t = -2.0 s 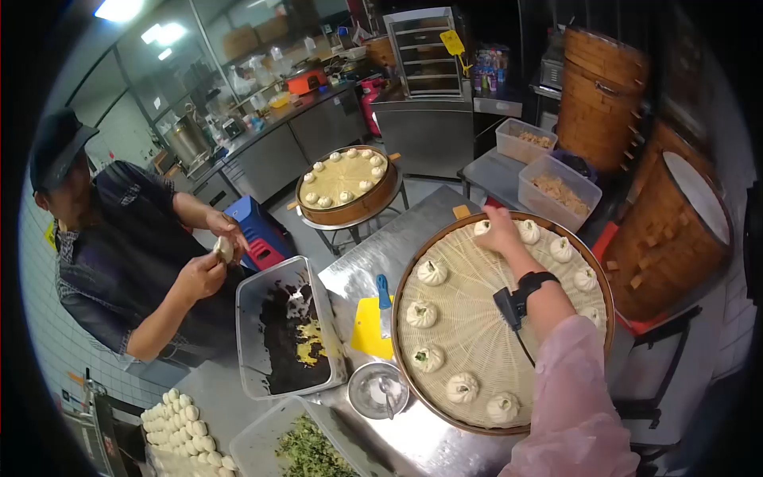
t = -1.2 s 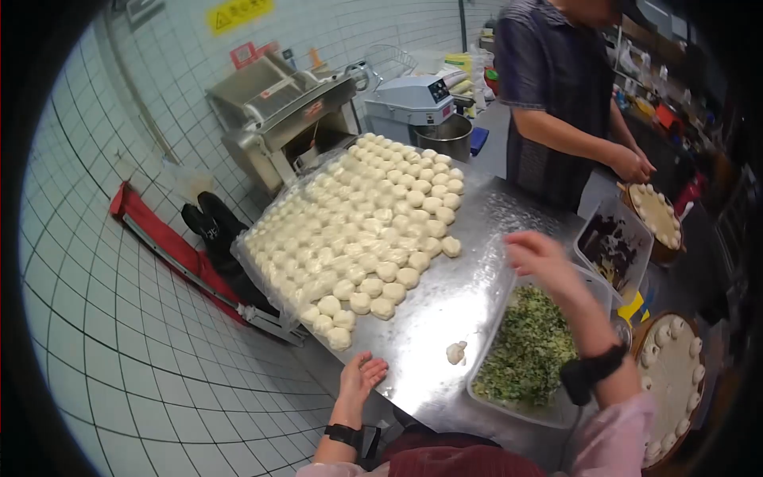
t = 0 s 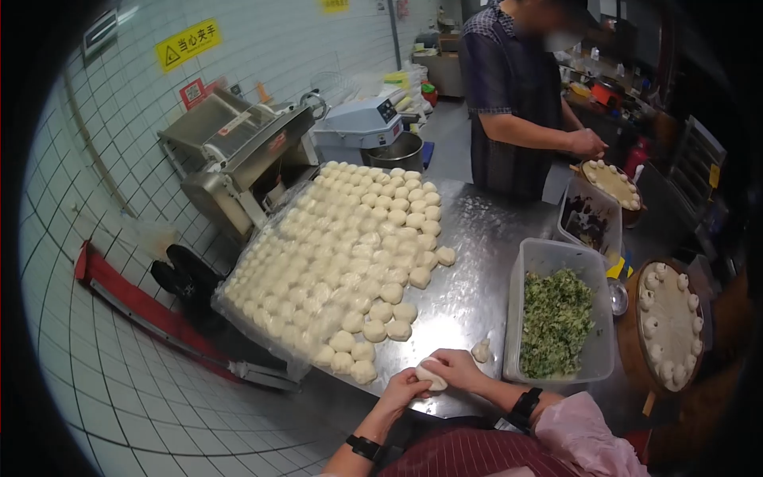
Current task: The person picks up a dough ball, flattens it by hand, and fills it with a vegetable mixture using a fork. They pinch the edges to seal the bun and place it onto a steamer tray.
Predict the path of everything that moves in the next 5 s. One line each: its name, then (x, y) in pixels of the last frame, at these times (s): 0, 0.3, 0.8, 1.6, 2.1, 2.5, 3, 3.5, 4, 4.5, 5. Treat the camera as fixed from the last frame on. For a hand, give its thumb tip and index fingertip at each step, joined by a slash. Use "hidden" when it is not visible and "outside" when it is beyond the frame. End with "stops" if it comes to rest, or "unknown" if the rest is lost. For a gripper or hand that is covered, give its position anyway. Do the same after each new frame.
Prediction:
white dough ball / bun: (432, 376) (431, 378) (430, 379) (435, 381) (531, 331) (537, 329) (530, 329) (531, 328) (533, 329) (560, 315) (535, 317)
metal fork: hidden hidden hidden hidden hidden hidden hidden hidden (543, 346) (577, 338) (566, 358)
left hand: (430, 380)/(429, 374) (425, 383)/(421, 385) (416, 374)/(418, 377) (405, 358)/(425, 359) (512, 325)/(519, 318) (527, 327)/(524, 320) (519, 324)/(517, 319) (520, 323)/(519, 318) (521, 323)/(518, 317) (547, 309)/(543, 306) (534, 323)/(524, 307)
right hand: (425, 364)/(428, 361) (440, 373)/(438, 356) (449, 407)/(439, 383) (447, 376)/(442, 368) (583, 360)/(583, 359) (577, 320)/(577, 319) (557, 344)/(557, 349) (559, 327)/(562, 328) (553, 352)/(554, 359) (593, 344)/(583, 349) (579, 357)/(574, 361)

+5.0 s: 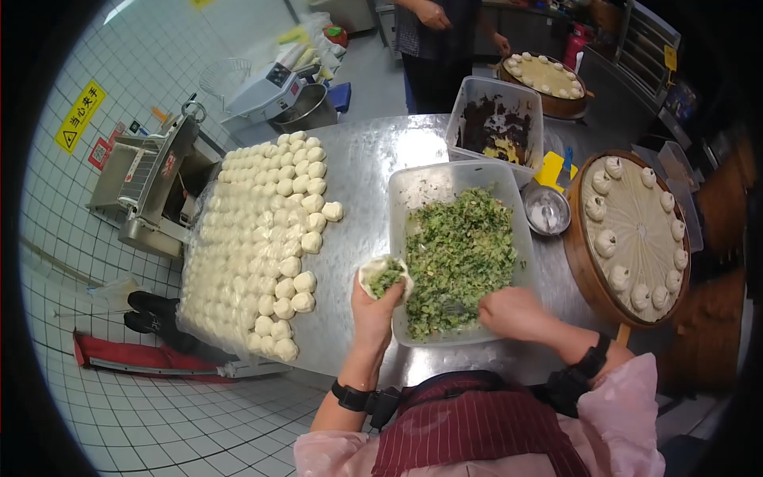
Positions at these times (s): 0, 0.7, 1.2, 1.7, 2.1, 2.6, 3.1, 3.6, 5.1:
white dough ball / bun: (384, 280) (411, 280) (382, 277) (371, 285) (375, 287) (386, 281) (410, 281) (426, 281) (436, 287)
metal fork: (470, 310) (475, 289) (475, 288) (433, 306) (441, 295) (468, 278) (459, 282) (495, 286) (475, 280)
left hand: (400, 281)/(386, 264) (423, 282)/(410, 260) (398, 273)/(387, 258) (382, 282)/(373, 268) (387, 286)/(378, 269) (387, 282)/(385, 262) (416, 274)/(413, 259) (417, 269)/(427, 257) (446, 278)/(442, 266)
right hand: (485, 309)/(485, 311) (499, 298)/(495, 301) (495, 296)/(498, 300) (464, 307)/(464, 314) (461, 301)/(465, 305) (498, 290)/(490, 294) (490, 293)/(479, 300) (509, 292)/(509, 290) (512, 299)/(522, 297)

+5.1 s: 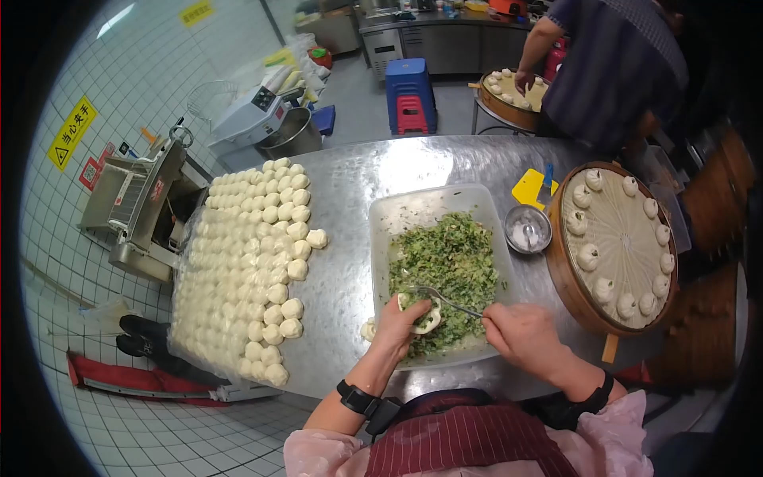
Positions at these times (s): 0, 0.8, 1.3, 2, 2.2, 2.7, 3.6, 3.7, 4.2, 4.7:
white dough ball / bun: (418, 311) (436, 317) (437, 328) (439, 339) (439, 336) (439, 339) (432, 318) stops
metal fork: (453, 305) (474, 297) hidden hidden hidden hidden hidden hidden hidden hidden
left hand: (427, 303)/(423, 291) (436, 309)/(444, 294) (445, 323)/(446, 303) (451, 339)/(452, 321) (444, 329)/(449, 308) (446, 329)/(450, 309) (423, 312)/(434, 297) (427, 314)/(437, 300) stops
right hand: (490, 322)/(500, 319) (478, 302)/(479, 293) (459, 313)/(455, 307) (449, 327)/(448, 317) (450, 324)/(450, 316) (447, 326)/(445, 316) (451, 317)/(449, 306) stops

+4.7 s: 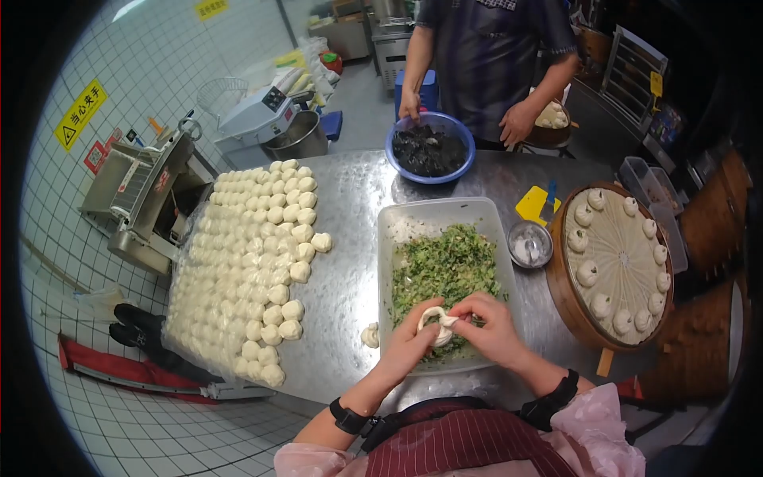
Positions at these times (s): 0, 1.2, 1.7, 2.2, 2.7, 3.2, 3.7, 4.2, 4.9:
white dough ball / bun: (436, 327) (434, 334) (432, 335) (430, 330) (433, 330) (437, 332) (435, 335) (416, 336) (353, 340)
left hand: (432, 325)/(440, 306) (417, 294)/(444, 317) (413, 294)/(440, 318) (419, 296)/(438, 309) (415, 283)/(444, 318) (422, 279)/(451, 314) (427, 291)/(454, 322) (396, 291)/(435, 320) (324, 305)/(357, 317)
right hand: (455, 324)/(453, 314) (445, 329)/(445, 318) (445, 333)/(443, 328) (444, 327)/(443, 322) (444, 333)/(445, 324) (449, 330)/(449, 319) (447, 330)/(442, 321) (453, 291)/(452, 281) (427, 295)/(428, 295)

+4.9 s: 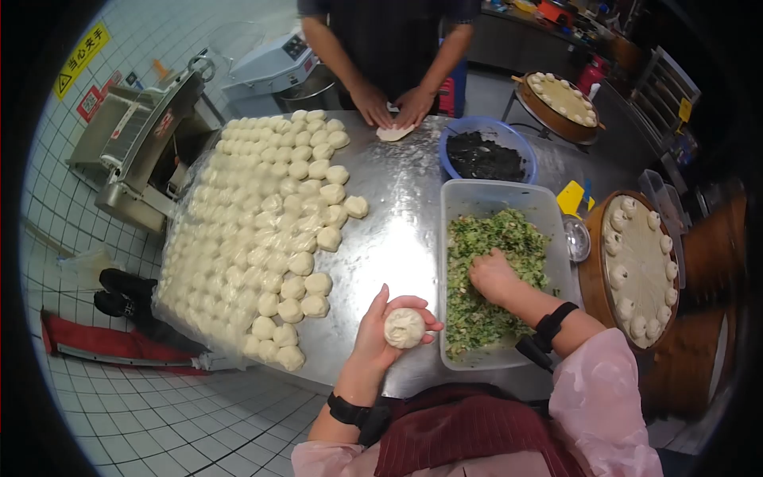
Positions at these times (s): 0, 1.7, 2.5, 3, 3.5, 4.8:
white dough ball / bun: (404, 327) (578, 303) (652, 207) (642, 212) stops
left hand: (379, 287)/(423, 304) (558, 254)/(575, 272) (544, 252)/(546, 266) unknown
right hand: (478, 280)/(477, 279) (582, 325)/(587, 283) (649, 211)/(654, 201) unknown

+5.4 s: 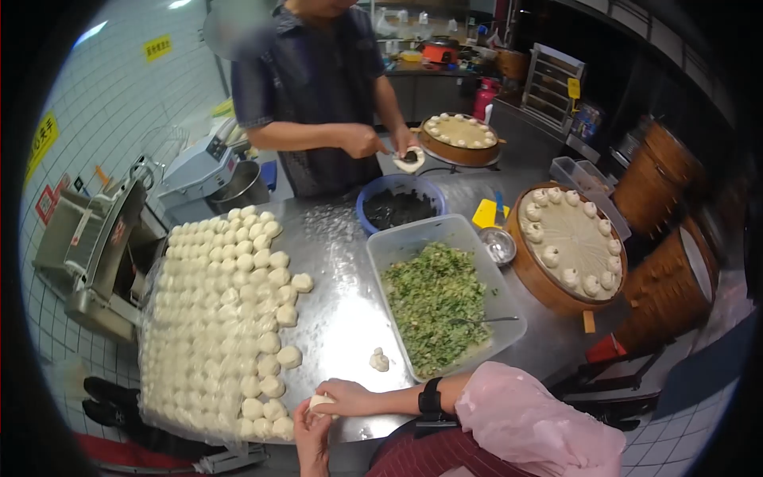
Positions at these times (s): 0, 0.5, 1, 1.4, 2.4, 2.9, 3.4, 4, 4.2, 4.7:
white dough ball / wrapper: (322, 404) (331, 410) (336, 405) (336, 406) (416, 338) (420, 318) (410, 314) (401, 322) (402, 326) (401, 320)
metal fork: (491, 320) (491, 320) (491, 320) (491, 320) (477, 318) (463, 305) (469, 302) (468, 297) (449, 317) (464, 305)
left hand: (326, 417)/(307, 400) (321, 415)/(312, 409) (329, 400)/(331, 403) (321, 386)/(324, 389) (408, 330)/(401, 317) (420, 316)/(408, 307) (400, 308)/(395, 302) (412, 324)/(386, 310) (413, 327)/(387, 315) (409, 322)/(386, 311)
right hand: (317, 408)/(319, 393) (330, 408)/(316, 390) (369, 428)/(346, 418) (339, 399)/(339, 390) (492, 323)/(490, 322) (473, 311)/(474, 312) (485, 300)/(480, 310) (483, 302)/(482, 304) (462, 317)/(465, 319) (480, 305)/(475, 308)

